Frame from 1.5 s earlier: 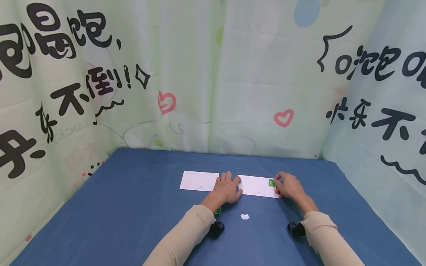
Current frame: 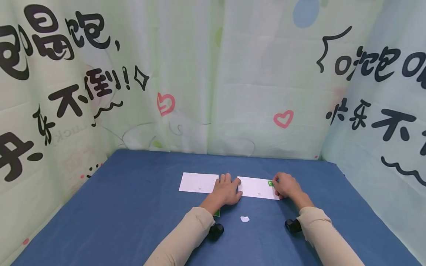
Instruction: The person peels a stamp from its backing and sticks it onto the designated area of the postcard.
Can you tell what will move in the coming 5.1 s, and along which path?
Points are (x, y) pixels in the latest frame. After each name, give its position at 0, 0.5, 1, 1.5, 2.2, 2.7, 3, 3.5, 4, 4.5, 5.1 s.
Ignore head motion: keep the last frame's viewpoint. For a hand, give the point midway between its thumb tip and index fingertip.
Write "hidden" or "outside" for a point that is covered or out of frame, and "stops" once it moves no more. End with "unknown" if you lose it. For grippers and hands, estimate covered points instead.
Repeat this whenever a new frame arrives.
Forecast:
right hand: (278, 183) (279, 183) (279, 178) (276, 179) (272, 181) (271, 183) (271, 183) (271, 185) (271, 186) (271, 189) (272, 191)

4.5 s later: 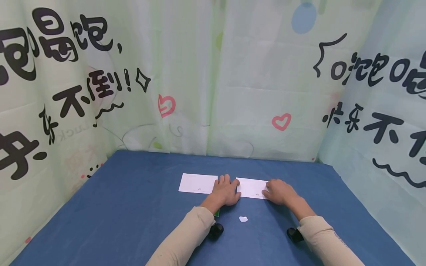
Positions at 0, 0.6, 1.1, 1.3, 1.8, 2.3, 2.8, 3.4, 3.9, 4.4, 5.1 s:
left hand: (245, 187) (245, 187) (245, 187) (245, 187) (245, 188) (245, 188) (244, 188) (241, 184) (234, 180) (226, 173) (216, 165)
right hand: (269, 190) (269, 192) (269, 192) (269, 191) (267, 190) (268, 185) (268, 181) (263, 176) (255, 176) (245, 176) (232, 178)

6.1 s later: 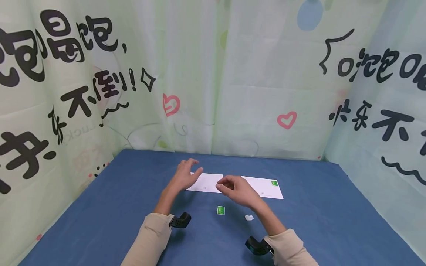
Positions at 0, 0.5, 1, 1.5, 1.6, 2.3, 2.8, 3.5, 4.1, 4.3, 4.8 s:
green postage stamp: (221, 211) (221, 211) (221, 211) (221, 211) (221, 211) (221, 210) (221, 211) (221, 211) (221, 208) (220, 206) (221, 192)
left hand: (206, 166) (203, 171) (201, 174) (202, 178) (202, 179) (201, 183) (201, 183) (202, 183) (203, 180) (205, 179) (215, 174)
right hand: (223, 185) (221, 192) (222, 201) (225, 205) (225, 206) (228, 208) (228, 207) (230, 208) (229, 204) (229, 201) (230, 191)

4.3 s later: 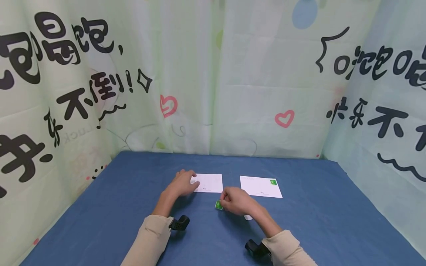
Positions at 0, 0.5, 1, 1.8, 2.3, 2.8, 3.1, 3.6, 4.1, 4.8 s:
green postage stamp: (219, 205) (220, 192) (223, 181) (225, 173) (224, 170) (225, 170) (225, 170) (224, 170) hidden hidden
left hand: (204, 179) (214, 174) (222, 175) (229, 178) stops
right hand: (227, 201) (229, 190) (231, 180) (233, 174) stops

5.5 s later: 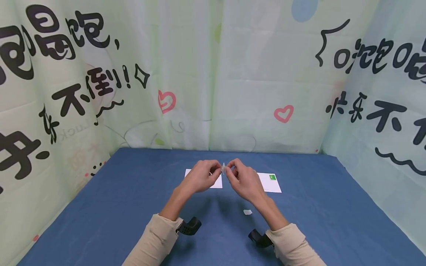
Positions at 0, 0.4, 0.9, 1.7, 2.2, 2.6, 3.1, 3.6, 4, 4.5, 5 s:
green postage stamp: (223, 168) (223, 167) (222, 166) (220, 164) (220, 164) (220, 165) (220, 170) (220, 174) (220, 176) (221, 178) (224, 178)
white stamp backing paper: hidden (226, 166) (227, 164) (236, 198) (240, 207) stops
left hand: (227, 171) (226, 170) (225, 169) (222, 168) (222, 167) (222, 168) (223, 171) (222, 175) (221, 180) (220, 174) (211, 166)
right hand: (231, 169) (234, 168) (236, 167) (237, 167) (234, 168) (230, 170) (229, 173) (228, 176) (229, 178) stops

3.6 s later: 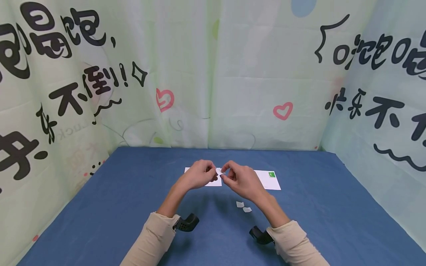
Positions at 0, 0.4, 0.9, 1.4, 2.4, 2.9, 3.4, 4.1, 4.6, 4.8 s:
left hand: (221, 173) (220, 178) (219, 172) (210, 164) (202, 164) (197, 169) (198, 173) (197, 176) stops

